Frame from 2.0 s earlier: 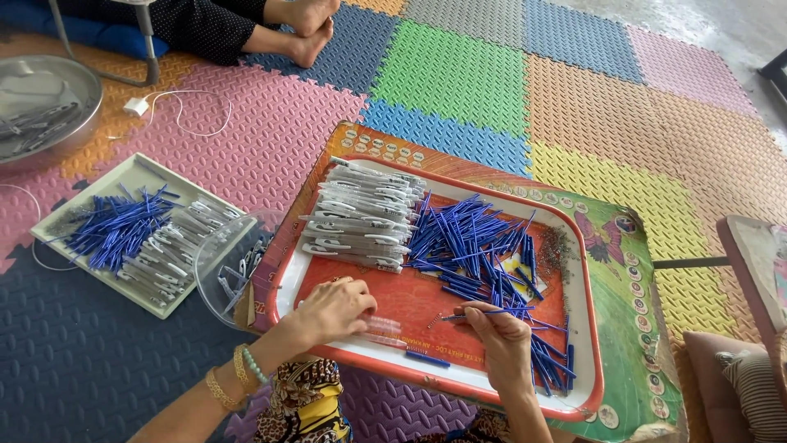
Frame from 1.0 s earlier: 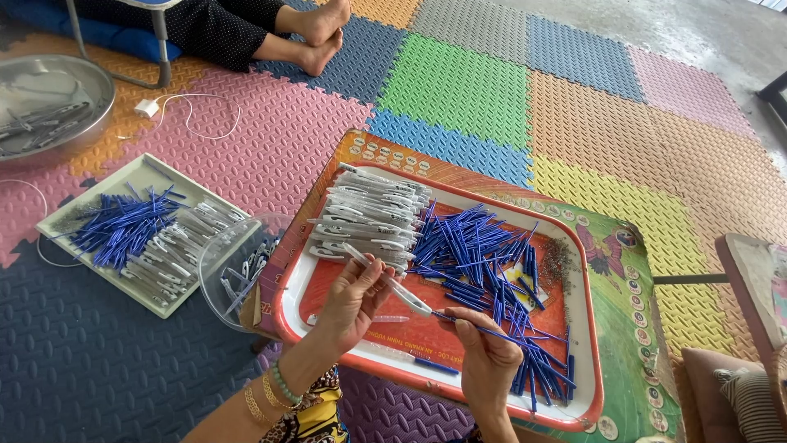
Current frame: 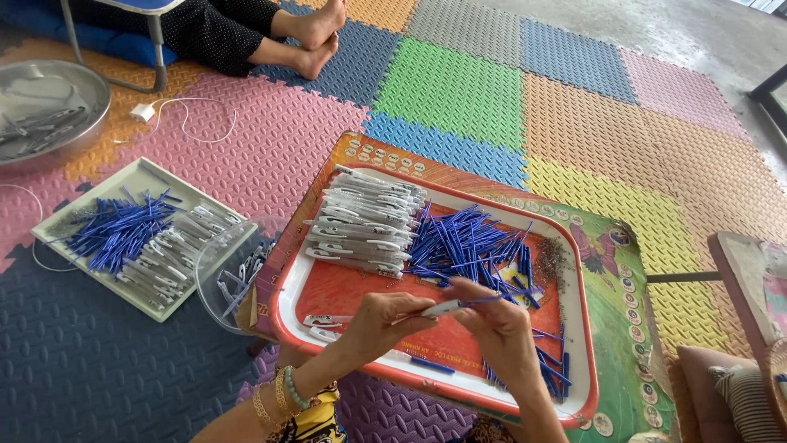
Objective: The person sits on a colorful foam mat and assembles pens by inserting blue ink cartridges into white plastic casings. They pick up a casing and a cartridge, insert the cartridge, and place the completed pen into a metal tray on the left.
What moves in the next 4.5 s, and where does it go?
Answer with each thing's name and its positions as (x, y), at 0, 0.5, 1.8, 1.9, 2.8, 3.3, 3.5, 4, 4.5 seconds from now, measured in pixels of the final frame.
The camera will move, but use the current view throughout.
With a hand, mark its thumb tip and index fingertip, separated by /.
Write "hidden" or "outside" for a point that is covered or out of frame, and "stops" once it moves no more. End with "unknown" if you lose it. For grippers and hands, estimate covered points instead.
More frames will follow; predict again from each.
right hand: (455, 312)/(451, 281) (475, 305)/(457, 288) (479, 302)/(473, 294) (478, 306)/(469, 293) (471, 309)/(461, 299) (468, 307)/(474, 293) (465, 309)/(472, 288) (448, 321)/(452, 294) (463, 307)/(458, 299)

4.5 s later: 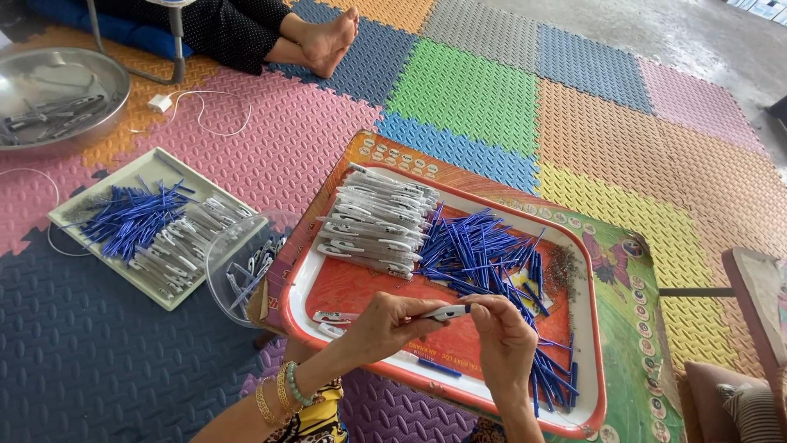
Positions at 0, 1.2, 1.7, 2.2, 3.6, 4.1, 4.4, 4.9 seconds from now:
white and clear pen casing: (429, 315) (213, 280) hidden hidden hidden hidden hidden hidden
white and clear pen casing: hidden hidden hidden (368, 262) (354, 295) (387, 306) (401, 314) (410, 289)
thin blue ink cartridge: hidden (485, 306) (547, 292) (568, 326) (478, 308) (478, 310) (480, 308) hidden
left hand: (440, 327)/(451, 307) (222, 279)/(214, 276) (302, 242)/(306, 229) (398, 281)/(396, 282) (425, 316)/(429, 295) (397, 311)/(400, 306) (413, 320)/(423, 307) (419, 294)/(436, 275)
right hand: (475, 310)/(469, 302) (492, 320)/(478, 301) (552, 301)/(550, 281) (541, 323)/(530, 313) (458, 313)/(452, 307) (460, 310)/(456, 306) (454, 312)/(450, 306) (459, 282)/(457, 269)

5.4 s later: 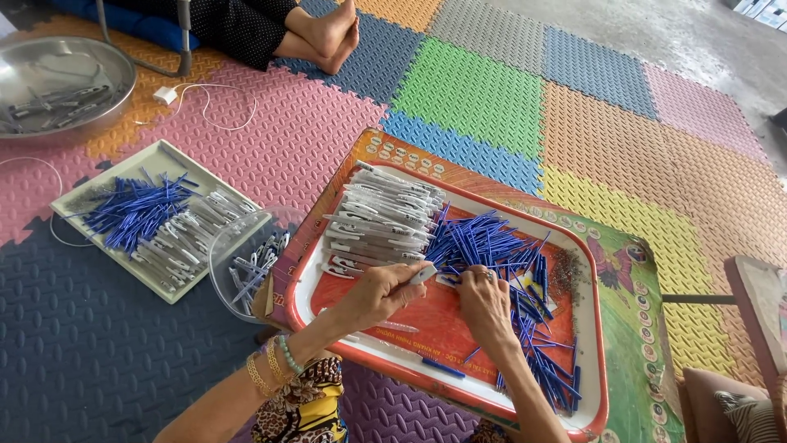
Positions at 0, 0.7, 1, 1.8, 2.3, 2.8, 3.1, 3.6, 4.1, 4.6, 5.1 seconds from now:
white and clear pen casing: (411, 282) (418, 293) (420, 298) (423, 307) (418, 305) (421, 306) (425, 303) (379, 275) (218, 252) hidden hidden
short blue pen plunger: (467, 282) (468, 297) (481, 299) (475, 309) (469, 305) (471, 305) (473, 301) (323, 262) (212, 234) hidden hidden
thin blue ink cartridge: hidden hidden hidden hidden hidden hidden hidden hidden hidden (480, 283) (631, 353)
left hand: (425, 287)/(434, 265) (431, 303)/(440, 280) (425, 305)/(441, 285) (430, 317)/(444, 304) (426, 316)/(440, 301) (428, 317)/(441, 301) (433, 316)/(445, 302) (389, 289)/(400, 278) (227, 252)/(217, 247) (276, 220)/(259, 194) (567, 301)/(574, 302)
right hand: (463, 291)/(464, 285) (485, 307)/(482, 295) (502, 306)/(499, 294) (481, 314)/(481, 298) (476, 309)/(477, 293) (464, 308)/(474, 295) (476, 305)/(486, 296) (487, 307)/(482, 287) (478, 302)/(480, 290) (476, 288)/(472, 278) (632, 351)/(640, 348)

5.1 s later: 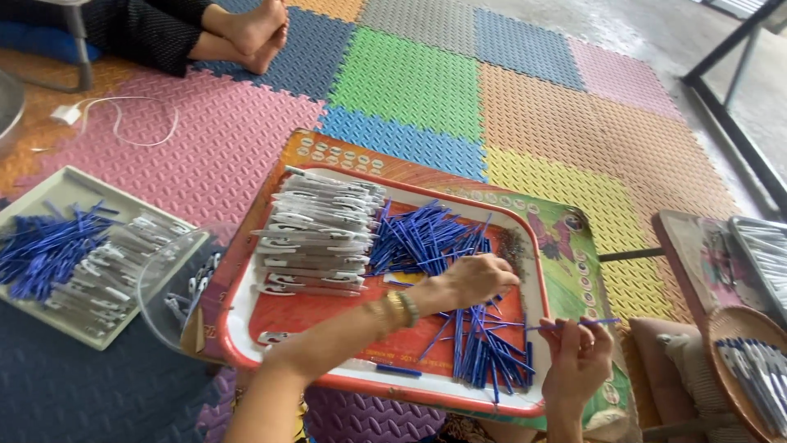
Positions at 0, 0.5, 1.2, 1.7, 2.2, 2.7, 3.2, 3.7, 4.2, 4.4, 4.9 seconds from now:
white and clear pen casing: (304, 338) (304, 338) (304, 338) (304, 338) (304, 338) (304, 338) (321, 338) (339, 284) (351, 294) (358, 310) (374, 325)
thin blue ink cartridge: (573, 325) (571, 345) (567, 346) (516, 334) (461, 318) (459, 318) (454, 318) (450, 328) (450, 331) (443, 319) (432, 297)
left hand: (512, 283)/(519, 282) (512, 274)/(521, 280) (514, 278)/(518, 271) (395, 318)/(399, 312) (396, 323)/(407, 312) (401, 325)/(410, 316) (331, 343)/(336, 328) (337, 272)/(337, 246) (338, 287)/(332, 279) (344, 305)/(341, 298) (384, 330)/(389, 311)
right hand: (573, 323)/(580, 319) (570, 346)/(575, 342) (569, 345)/(574, 340) (517, 334)/(519, 336) (464, 319)/(469, 314) (459, 320)/(463, 314) (455, 321)/(456, 317) (449, 330)/(451, 323) (445, 331)/(449, 324) (424, 317)/(422, 313) (417, 310)/(417, 305)

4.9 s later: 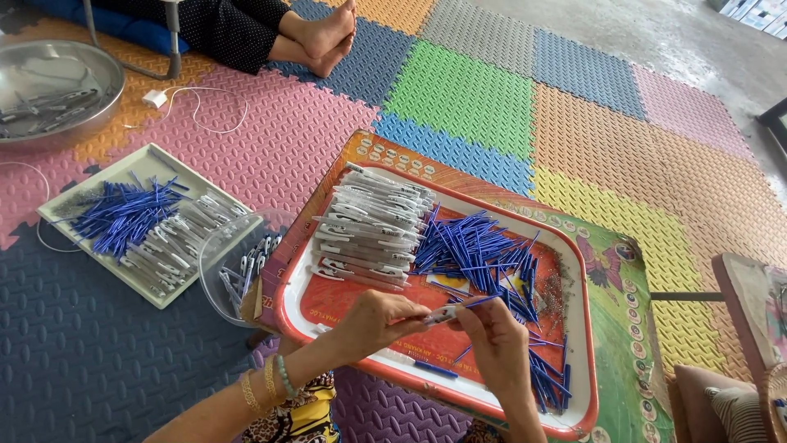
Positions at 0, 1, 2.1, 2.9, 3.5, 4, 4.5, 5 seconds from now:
white and clear pen casing: (424, 319) (420, 308) (420, 319) (419, 315) (335, 275) (239, 298) (255, 309) (321, 328)
short blue pen plunger: hidden (457, 323) (482, 313) (474, 303) (364, 253) (359, 275) (355, 295) (351, 314)
left hand: (426, 329)/(433, 311) (430, 321)/(447, 295) (429, 329)/(449, 315) (428, 326)/(441, 327) (335, 295)/(345, 270) (248, 283)/(251, 282) (273, 313)/(282, 292) (326, 334)/(344, 319)
right hand: (462, 314)/(461, 309) (465, 331)/(463, 320) (486, 313)/(485, 303) (469, 310)/(488, 294) (495, 317)/(506, 292) (493, 311)/(495, 297) (380, 313)/(377, 282) (356, 326)/(353, 299)

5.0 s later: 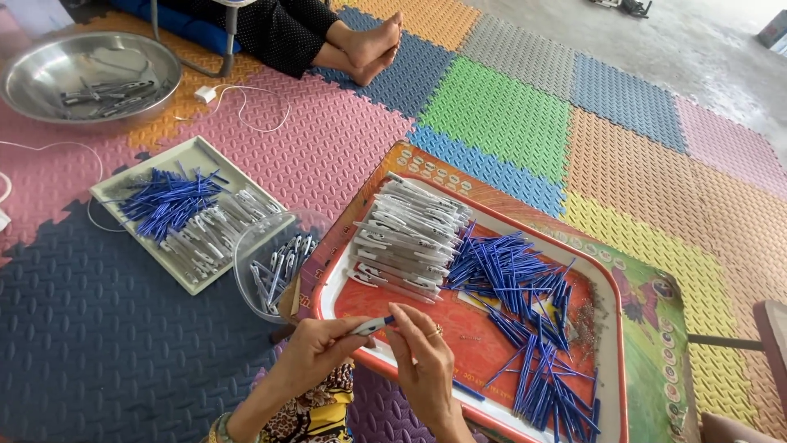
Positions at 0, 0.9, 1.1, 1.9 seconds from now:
white and clear pen casing: (357, 331) (283, 273) hidden hidden
thin blue ink cartridge: hidden (493, 296) (501, 295) (564, 362)
left hand: (363, 337)/(380, 324) (293, 248)/(269, 231) (317, 241)/(310, 217) (472, 338)/(473, 328)
right hand: (393, 333)/(392, 306) (484, 308)/(476, 299) (491, 310)/(485, 298) (537, 357)/(524, 342)

